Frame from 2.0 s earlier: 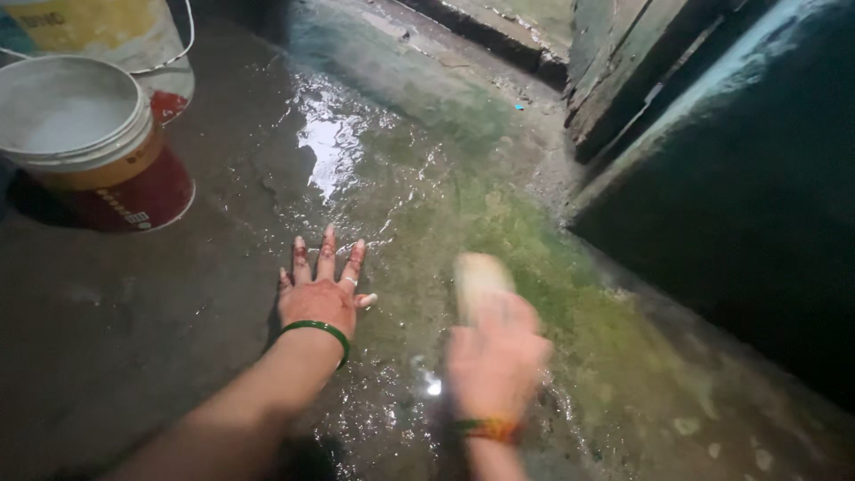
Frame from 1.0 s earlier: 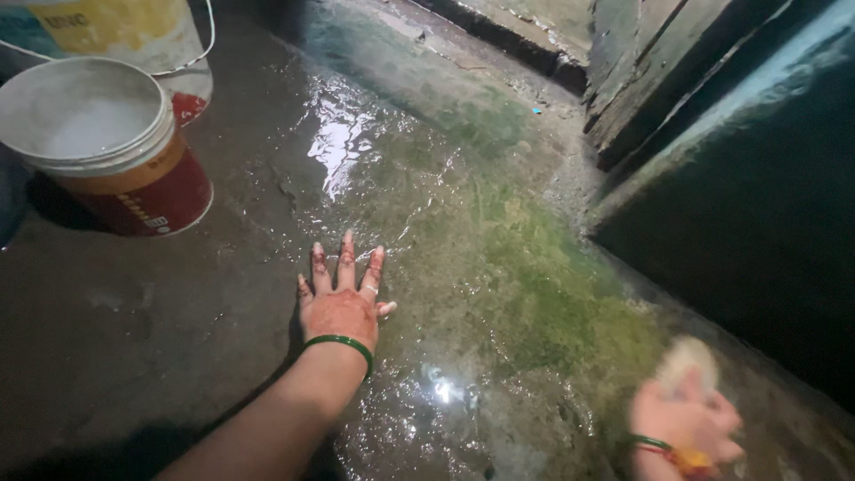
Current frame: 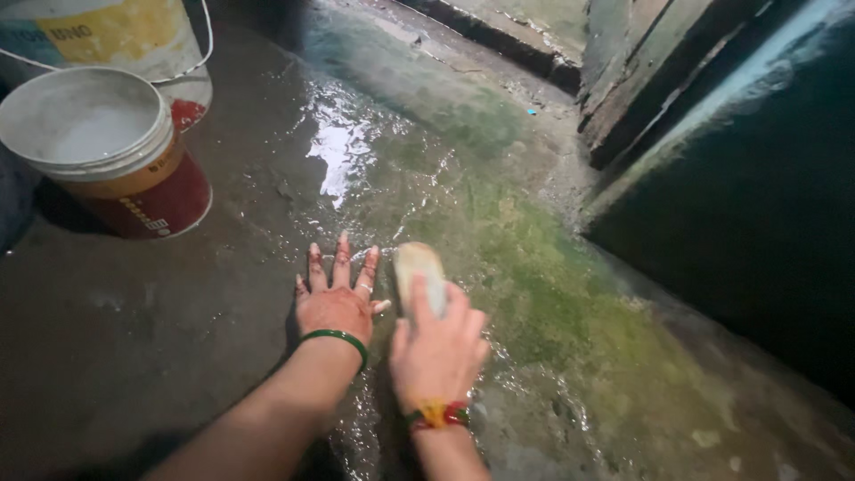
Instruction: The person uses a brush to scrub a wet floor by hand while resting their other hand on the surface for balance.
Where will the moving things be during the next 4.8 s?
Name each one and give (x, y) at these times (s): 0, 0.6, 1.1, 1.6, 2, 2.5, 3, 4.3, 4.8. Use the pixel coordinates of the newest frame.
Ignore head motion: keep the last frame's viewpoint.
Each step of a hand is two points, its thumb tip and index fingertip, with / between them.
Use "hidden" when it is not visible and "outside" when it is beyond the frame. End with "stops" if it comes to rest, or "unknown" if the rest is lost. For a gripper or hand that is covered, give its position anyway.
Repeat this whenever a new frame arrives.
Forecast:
cream oval scrub brush: (425, 294) (572, 318) (681, 380) (450, 307) (692, 386) (600, 322) (439, 289) (628, 342) (613, 327)
right hand: (414, 324)/(431, 278) (548, 347)/(580, 322) (652, 383)/(704, 373) (438, 342)/(455, 307) (663, 393)/(712, 387) (579, 352)/(604, 333) (422, 318)/(438, 282) (609, 355)/(633, 351) (593, 350)/(623, 332)

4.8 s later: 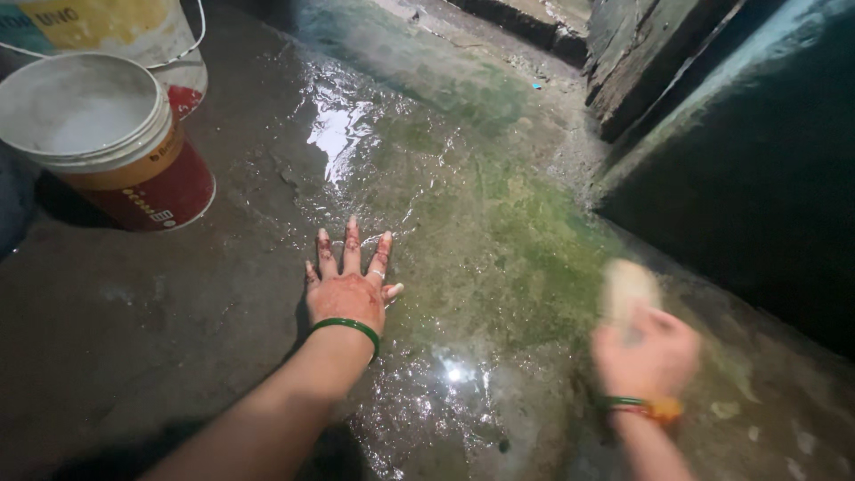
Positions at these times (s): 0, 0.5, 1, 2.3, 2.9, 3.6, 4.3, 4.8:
cream oval scrub brush: (629, 307) (432, 264) (573, 299) (425, 289) (438, 311) (439, 237) (451, 231) (447, 269)
left hand: (397, 286)/(388, 231) (394, 286)/(387, 234) (396, 287)/(390, 240) (416, 309)/(419, 280) (424, 346)/(441, 297) (424, 273)/(443, 232) (429, 264)/(453, 220) (421, 315)/(443, 263)
right hand: (609, 330)/(639, 312) (423, 301)/(438, 256) (541, 313)/(581, 292) (453, 354)/(504, 253) (453, 353)/(504, 251) stops

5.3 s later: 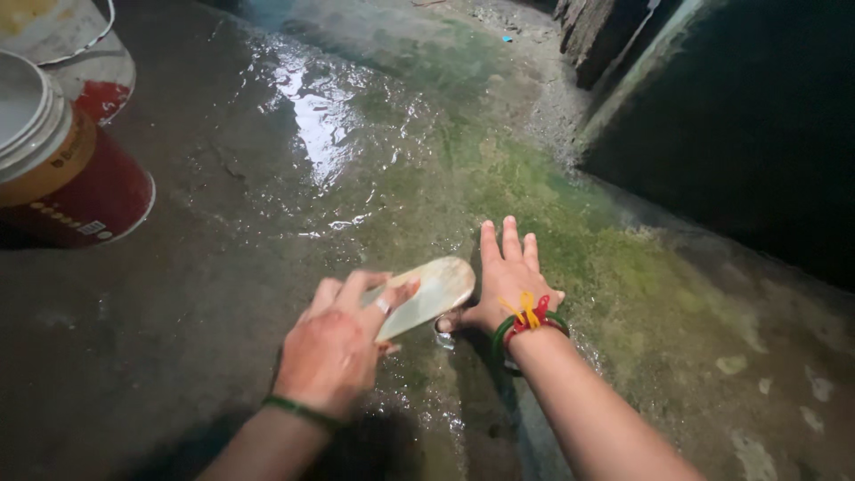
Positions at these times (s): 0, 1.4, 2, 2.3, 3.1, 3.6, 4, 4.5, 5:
cream oval scrub brush: (414, 298) (405, 231) (408, 236) (409, 199) (424, 285) (424, 211) (421, 194) (422, 261) (420, 293)
left hand: (392, 329)/(412, 273) (385, 272)/(402, 226) (389, 283)/(401, 227) (403, 242)/(405, 193) (415, 337)/(420, 278) (419, 257)/(416, 205) (414, 231)/(419, 183) (404, 307)/(415, 258) (403, 332)/(422, 273)

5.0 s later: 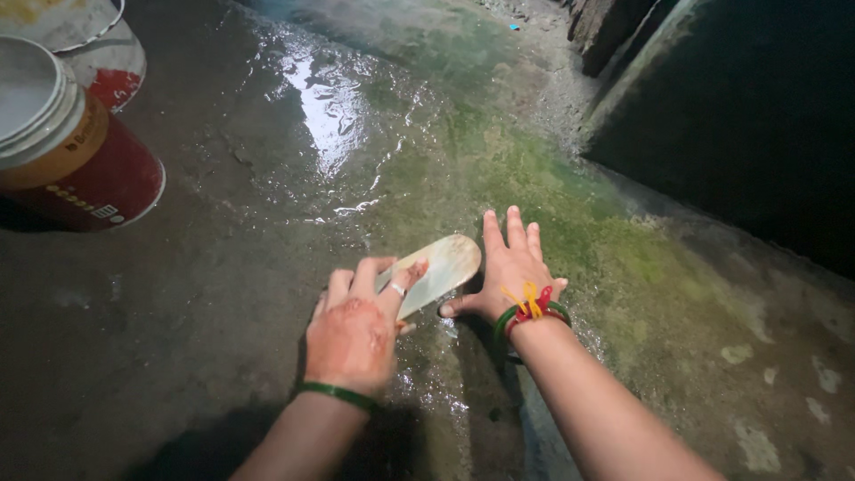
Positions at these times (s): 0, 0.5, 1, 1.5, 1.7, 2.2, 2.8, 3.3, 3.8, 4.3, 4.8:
cream oval scrub brush: (423, 277) (428, 216) (414, 154) (405, 189) (413, 165) (419, 163) (408, 178) (421, 234) (429, 280) (436, 223) (421, 165)
left hand: (406, 315)/(425, 257) (412, 266)/(418, 211) (407, 195)/(410, 144) (391, 232)/(399, 185) (405, 212)/(409, 162) (406, 202)/(413, 154) (396, 218)/(403, 173) (396, 282)/(411, 230) (409, 322)/(432, 262) (418, 280)/(426, 217) (418, 206)/(415, 155)

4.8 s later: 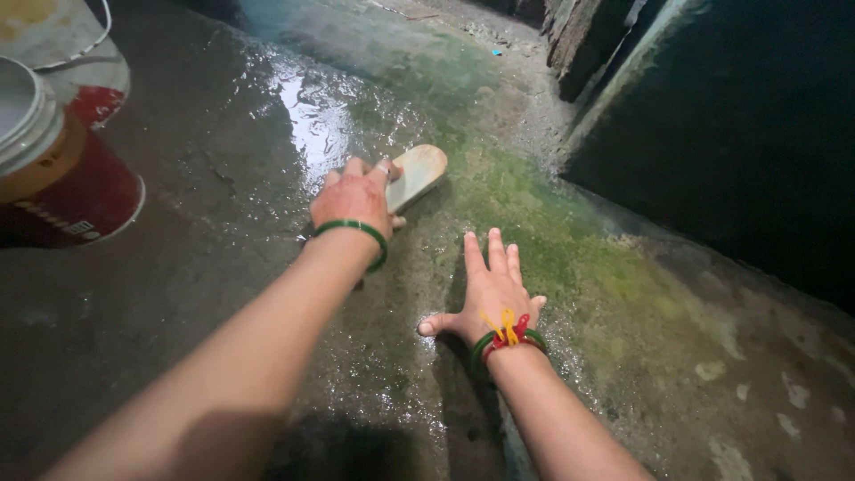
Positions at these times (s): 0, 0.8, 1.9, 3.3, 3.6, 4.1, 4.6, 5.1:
cream oval scrub brush: (402, 183) (417, 266) (404, 185) (427, 254) (423, 225) (433, 200) (462, 250) (464, 231)
left hand: (400, 223)/(396, 173) (398, 315)/(407, 260) (403, 224)/(398, 176) (391, 328)/(382, 201) (392, 334)/(381, 208) (385, 336)/(382, 207) (403, 349)/(397, 215) (412, 352)/(397, 215)
right hand: (423, 339)/(472, 232) (422, 337)/(473, 230) (423, 339)/(474, 231) (419, 286)/(423, 229) (417, 252)/(414, 199) (424, 228)/(423, 178) (437, 263)/(449, 211) (442, 247)/(452, 191)

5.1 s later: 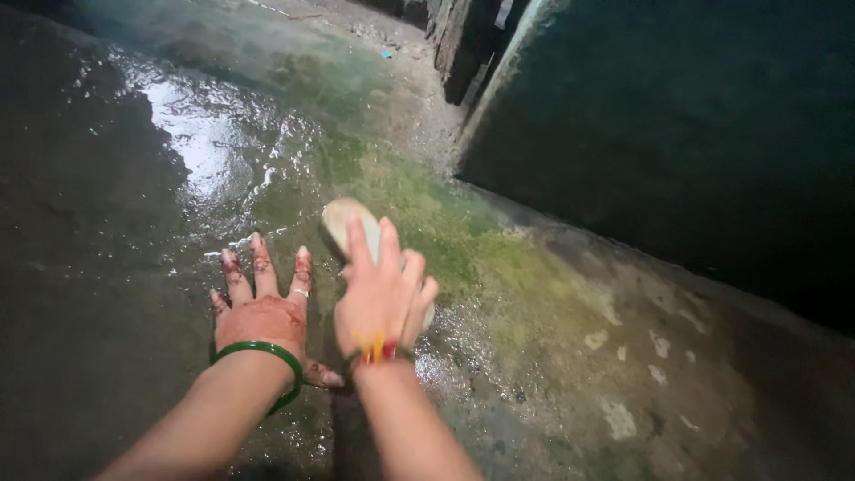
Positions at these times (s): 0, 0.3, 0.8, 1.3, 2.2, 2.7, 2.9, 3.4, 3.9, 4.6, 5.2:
cream oval scrub brush: (371, 257) (371, 315) (374, 276) (379, 262) (378, 319) (372, 325) (373, 283) (377, 324) (381, 312) (381, 324) (399, 326)
left hand: (333, 385)/(303, 247) (331, 387)/(308, 248) (335, 390)/(303, 248) (340, 390)/(306, 250) (343, 386)/(311, 245) (340, 385)/(311, 246) (342, 390)/(307, 247) (339, 385)/(314, 246) (341, 389)/(314, 247) (343, 390)/(317, 249) (350, 389)/(322, 250)
right hand: (351, 274)/(355, 218) (348, 333)/(353, 277) (352, 291)/(354, 243) (355, 271)/(357, 232) (347, 330)/(353, 290) (343, 333)/(351, 290) (344, 285)/(354, 249) (347, 335)/(355, 293) (347, 322)/(355, 277) (348, 340)/(355, 293) (366, 337)/(374, 291)

